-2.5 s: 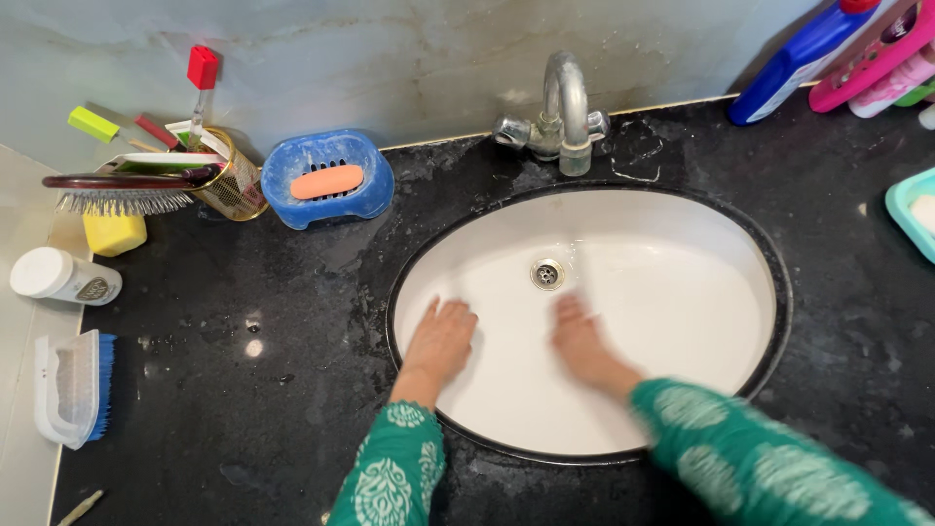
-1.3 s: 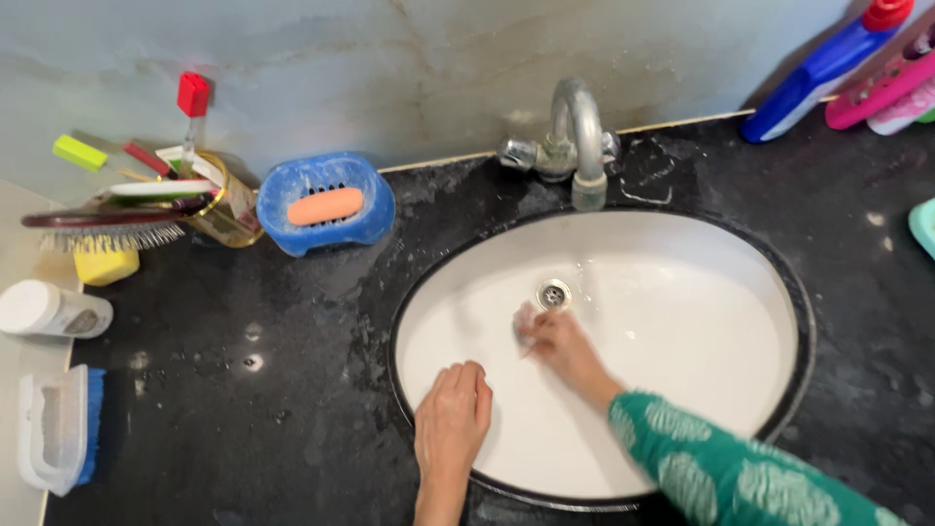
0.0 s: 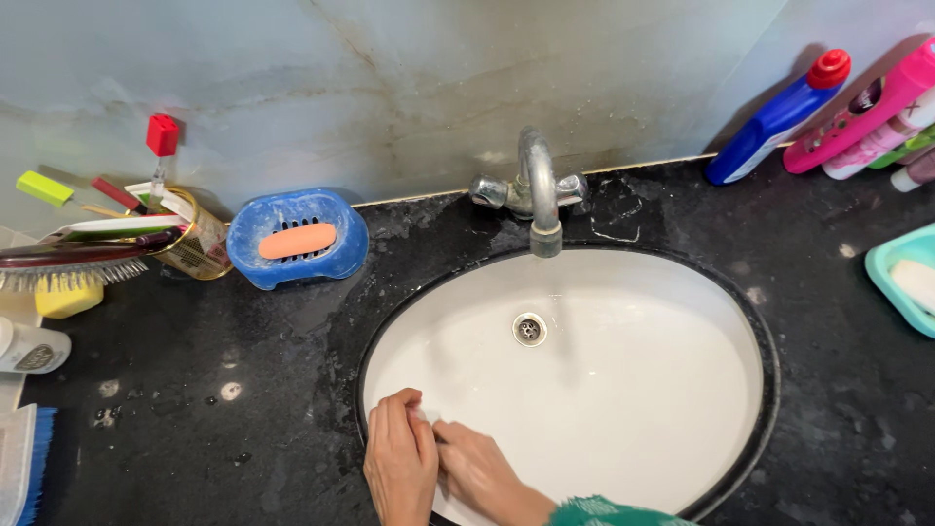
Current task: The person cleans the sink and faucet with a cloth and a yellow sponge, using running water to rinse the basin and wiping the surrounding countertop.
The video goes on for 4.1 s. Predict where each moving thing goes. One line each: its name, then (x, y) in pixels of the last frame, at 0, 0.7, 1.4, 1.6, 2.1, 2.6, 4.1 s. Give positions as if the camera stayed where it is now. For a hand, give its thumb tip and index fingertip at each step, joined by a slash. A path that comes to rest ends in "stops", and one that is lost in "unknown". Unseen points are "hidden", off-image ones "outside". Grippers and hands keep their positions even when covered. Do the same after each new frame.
small pale cloth: (430, 424) (409, 410) (388, 395) (407, 448) (385, 384) (438, 492) (572, 498)
left hand: (414, 411)/(414, 397) (390, 432)/(397, 393) (377, 424)/(367, 380) (368, 428)/(361, 384) (368, 428)/(365, 387) (370, 432)/(363, 385) (374, 426)/(374, 387)
right hand: (442, 465)/(427, 445) (416, 462)/(410, 455) (390, 372)/(381, 359) (393, 433)/(374, 426) (387, 368)/(386, 357) (430, 475)/(402, 472) (590, 483)/(564, 481)

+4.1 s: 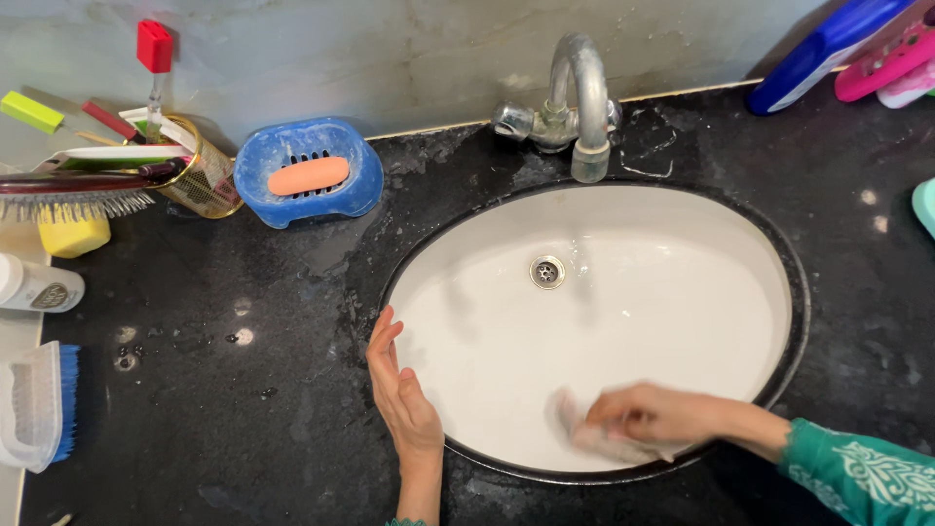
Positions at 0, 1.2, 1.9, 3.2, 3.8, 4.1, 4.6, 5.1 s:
small pale cloth: (596, 434) (499, 434) (576, 431) (642, 440) (668, 348) (543, 387) (581, 349) (527, 306)
left hand: (405, 359)/(402, 322) (400, 361)/(413, 323) (399, 357)/(415, 324) (453, 355)/(454, 328) (495, 377)/(490, 373) (485, 366)/(472, 375) (445, 367)/(435, 338) (429, 296)/(433, 276)
right hand: (615, 420)/(588, 418) (550, 447)/(510, 457) (576, 438)/(582, 442) (642, 432)/(655, 442) (680, 379)/(672, 340) (548, 433)/(526, 381) (586, 389)/(593, 328) (423, 307)/(423, 301)

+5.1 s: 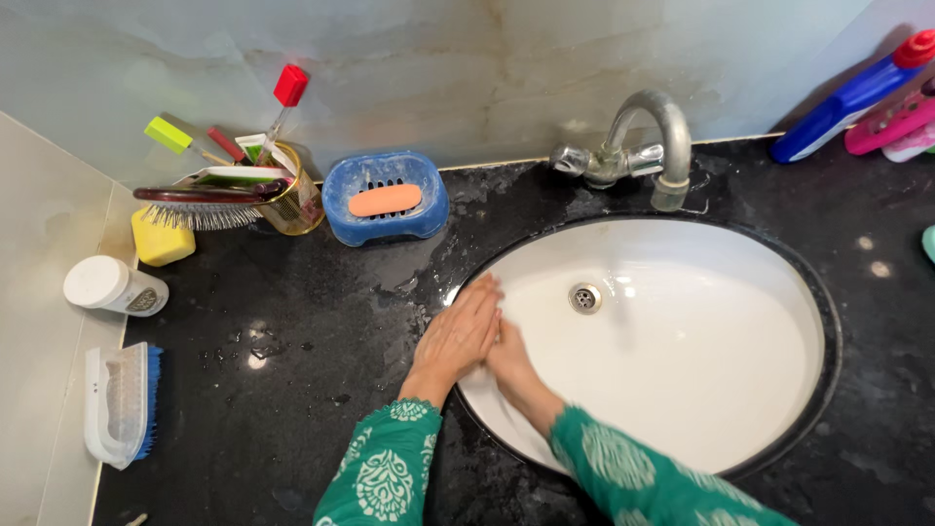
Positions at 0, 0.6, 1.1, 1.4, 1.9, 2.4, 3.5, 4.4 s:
small pale cloth: (570, 330) (504, 272) (567, 232) (595, 235) (579, 241) hidden (521, 428) (625, 397)
left hand: (496, 314)/(497, 297) (489, 312)/(489, 265) (490, 318)/(493, 265) (487, 319)/(491, 265) (491, 315)/(495, 261) (494, 318)/(499, 263) (497, 322)/(506, 268) (499, 326)/(510, 275)
right hand: (474, 329)/(472, 323) (498, 280)/(483, 285) (580, 234)/(570, 237) (613, 226)/(608, 224) (598, 235)/(589, 236) (480, 346)/(471, 347) (512, 426)/(508, 419) (633, 405)/(612, 385)

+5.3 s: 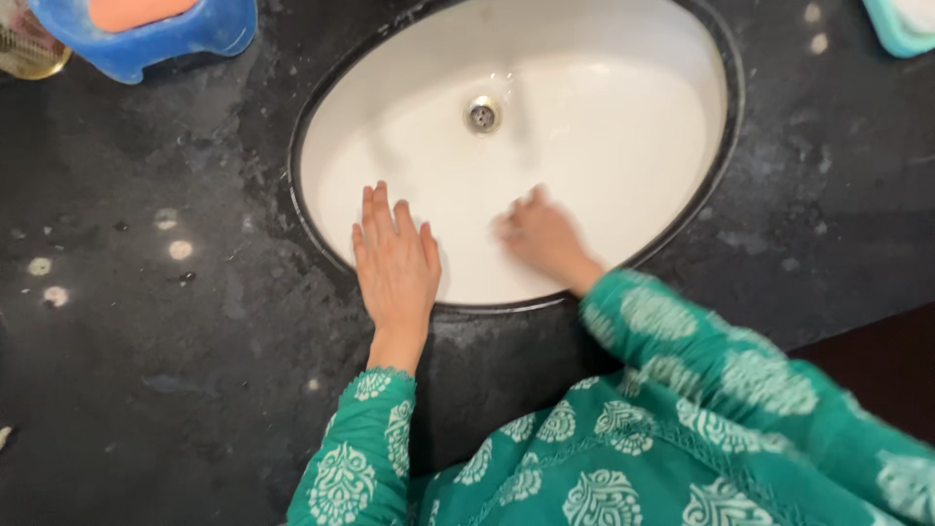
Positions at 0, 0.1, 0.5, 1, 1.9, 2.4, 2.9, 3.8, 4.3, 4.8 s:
small pale cloth: (507, 226) (466, 268) (599, 216) (503, 275) (613, 211) (590, 182) (567, 152) (419, 227) (541, 152) (579, 186)
left hand: (425, 232)/(400, 207) (430, 247)/(403, 214) (456, 270)/(434, 245) (445, 269)/(435, 252) (440, 258)/(433, 261) (438, 244)/(430, 243) (434, 250)/(429, 254) (437, 240)/(430, 240) stops
right hand: (509, 240)/(514, 222) (482, 278)/(478, 257) (606, 249)/(605, 231) (521, 294)/(489, 256) (614, 225)/(606, 206) (449, 287)/(424, 257) (564, 193)/(571, 149) (433, 283)/(415, 232) (543, 199)/(534, 196) (582, 230)/(565, 177)

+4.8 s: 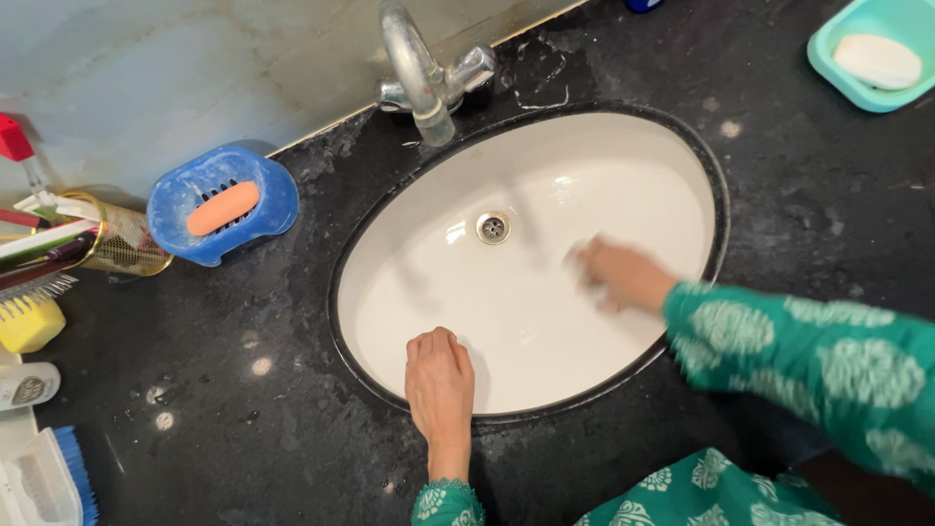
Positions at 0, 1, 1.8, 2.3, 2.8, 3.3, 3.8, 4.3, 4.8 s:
small pale cloth: (584, 267) (360, 320) (458, 329) (509, 228) (518, 202) (504, 248) (522, 351) (477, 366) (518, 333)
left hand: (452, 340)/(451, 345) (434, 348)/(433, 346) (422, 348)/(430, 349) (461, 341)/(429, 306) (454, 296)/(434, 264) (448, 302)/(433, 273) (469, 327)/(448, 308) (440, 347)/(438, 356) (433, 342)/(432, 341)
right hand: (597, 308)/(569, 261) (357, 331)/(349, 327) (448, 378)/(420, 353) (491, 240)/(471, 223) (510, 229)/(500, 187) (523, 269)/(503, 259) (547, 363)/(522, 338) (482, 365)/(493, 359) (509, 339)/(490, 346)

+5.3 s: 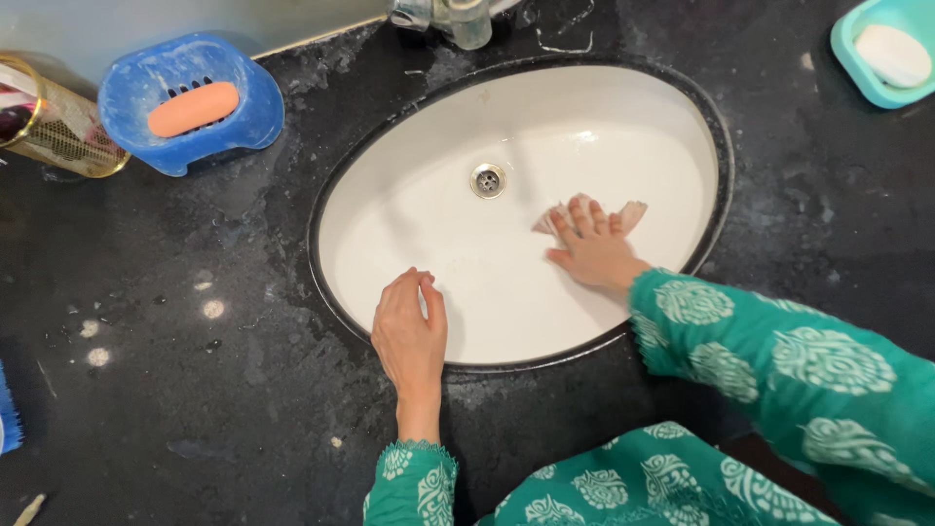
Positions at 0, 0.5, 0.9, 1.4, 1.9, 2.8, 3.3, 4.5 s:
small pale cloth: (589, 221) (540, 263) (484, 291) (481, 292) (481, 287) (614, 273) (641, 265) (572, 105)
left hand: (425, 283)/(423, 278) (424, 280)/(423, 278) (419, 280)/(419, 277) (399, 273)/(379, 249) (409, 283)/(408, 265) (391, 270)/(381, 282) (397, 273)/(386, 282) (341, 165)/(347, 109)
right hand: (550, 253)/(552, 210) (509, 298)/(504, 260) (450, 337)/(429, 307) (453, 340)/(433, 303) (450, 322)/(431, 287) (615, 294)/(577, 284) (609, 289)/(617, 272) (617, 112)/(606, 78)

